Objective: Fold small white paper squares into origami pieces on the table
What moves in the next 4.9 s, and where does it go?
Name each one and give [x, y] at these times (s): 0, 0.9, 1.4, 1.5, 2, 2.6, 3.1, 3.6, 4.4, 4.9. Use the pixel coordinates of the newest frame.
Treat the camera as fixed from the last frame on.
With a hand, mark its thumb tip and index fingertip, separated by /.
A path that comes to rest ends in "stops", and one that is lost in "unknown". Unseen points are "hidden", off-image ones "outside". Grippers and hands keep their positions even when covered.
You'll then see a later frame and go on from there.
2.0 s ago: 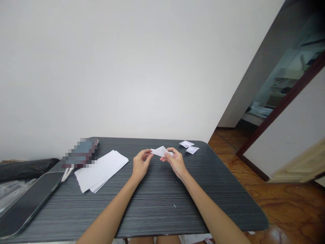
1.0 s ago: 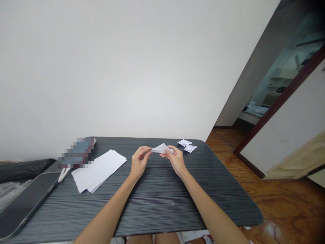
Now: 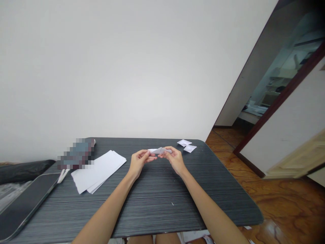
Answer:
folded white origami paper: [159, 151] [158, 152] [158, 154] [159, 154] [158, 158] [160, 158] [161, 158] [160, 152] stops
right hand: [165, 151]/[163, 149] [168, 152]/[165, 149] [170, 155]/[165, 151] [169, 155]/[164, 151] [167, 156]/[165, 155] [168, 155]/[169, 154] [168, 154]/[168, 154] [169, 154]/[167, 150] [166, 151]/[163, 147] [167, 149]/[163, 150]

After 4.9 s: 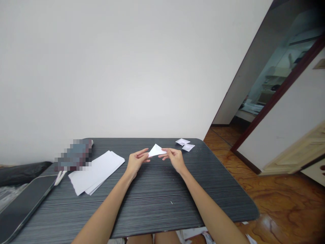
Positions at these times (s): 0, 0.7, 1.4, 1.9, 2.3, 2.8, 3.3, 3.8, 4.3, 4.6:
folded white origami paper: [156, 150] [157, 153] [154, 157] [155, 158] [156, 159] [160, 158] [158, 163] [156, 160] [156, 162] [155, 165]
left hand: [149, 155]/[148, 149] [151, 158]/[151, 160] [157, 163]/[157, 151] [156, 157]/[157, 150] [154, 160]/[156, 151] [157, 157]/[158, 151] [156, 162]/[158, 155] [154, 160]/[156, 151] [154, 156]/[155, 154] [153, 155]/[154, 156]
right hand: [166, 149]/[161, 149] [164, 152]/[165, 155] [159, 155]/[157, 153] [158, 156]/[153, 153] [161, 157]/[154, 151] [162, 155]/[157, 151] [159, 158]/[155, 157] [163, 158]/[154, 152] [163, 160]/[152, 154] [163, 162]/[151, 159]

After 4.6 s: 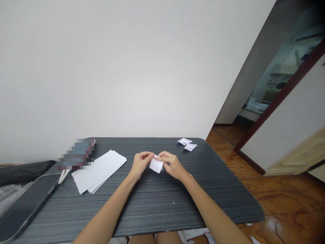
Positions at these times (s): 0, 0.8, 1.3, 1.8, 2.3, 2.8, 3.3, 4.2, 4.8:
left hand: [155, 154]/[156, 156] [156, 157]/[156, 160] [157, 157]/[157, 160] [156, 156]/[156, 158] [158, 158]/[159, 161] [159, 159]/[159, 162] [154, 154]/[154, 156] [159, 172]/[161, 166] [158, 166]/[157, 168]
right hand: [164, 162]/[153, 158] [156, 164]/[153, 164] [160, 156]/[159, 162] [162, 157]/[159, 154] [163, 157]/[160, 156] [162, 156]/[161, 157] [159, 159]/[159, 161] [160, 163]/[159, 164] [162, 169]/[160, 166]

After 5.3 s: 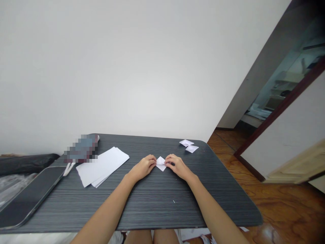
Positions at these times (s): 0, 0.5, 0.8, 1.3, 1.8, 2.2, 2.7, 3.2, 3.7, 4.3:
left hand: [156, 164]/[158, 167] [154, 161]/[154, 164] [153, 161]/[152, 164] [154, 161]/[155, 160] [155, 164]/[158, 167] [147, 167]/[155, 164] [144, 160]/[152, 163] [156, 158]/[157, 163] [155, 157]/[156, 157] [160, 162]/[157, 162]
right hand: [166, 164]/[164, 166] [165, 159]/[166, 162] [164, 160]/[165, 162] [163, 161]/[164, 159] [167, 168]/[159, 165] [175, 171]/[165, 163] [162, 163]/[153, 158] [159, 159]/[156, 156] [164, 159]/[158, 156] [161, 161]/[156, 158]

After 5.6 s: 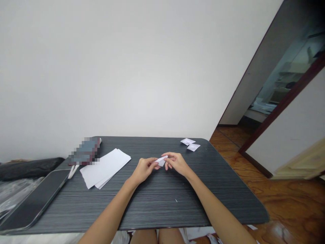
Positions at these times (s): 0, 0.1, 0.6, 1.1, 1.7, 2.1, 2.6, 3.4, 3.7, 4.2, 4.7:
left hand: [159, 163]/[162, 161] [159, 164]/[162, 162] [159, 164]/[163, 165] [161, 164]/[163, 169] [160, 159]/[164, 161] [163, 168]/[164, 157] [160, 163]/[164, 156] [158, 158]/[156, 155] [160, 161]/[160, 158] [160, 161]/[160, 168] [163, 163]/[161, 164]

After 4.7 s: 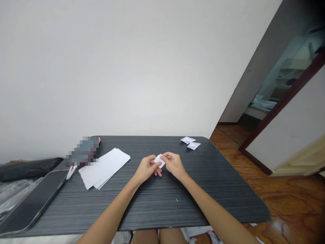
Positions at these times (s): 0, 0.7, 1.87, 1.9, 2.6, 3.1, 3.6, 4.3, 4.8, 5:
folded white origami paper: [159, 161] [161, 162] [160, 163] [160, 163] [162, 158] [160, 160] [161, 162] [164, 158] [169, 158] [192, 155]
left hand: [162, 162]/[161, 163] [157, 159]/[158, 160] [158, 165]/[161, 161] [158, 166]/[161, 162] [157, 160]/[159, 159] [160, 163]/[161, 160] [159, 162]/[163, 162] [154, 160]/[156, 155] [153, 159]/[156, 156] [140, 154]/[141, 150]
right hand: [161, 156]/[160, 160] [163, 156]/[161, 158] [168, 164]/[166, 166] [168, 164]/[165, 166] [167, 160]/[169, 159] [162, 162]/[163, 160] [164, 161]/[163, 165] [172, 156]/[169, 162] [181, 158]/[172, 155] [202, 153]/[195, 152]

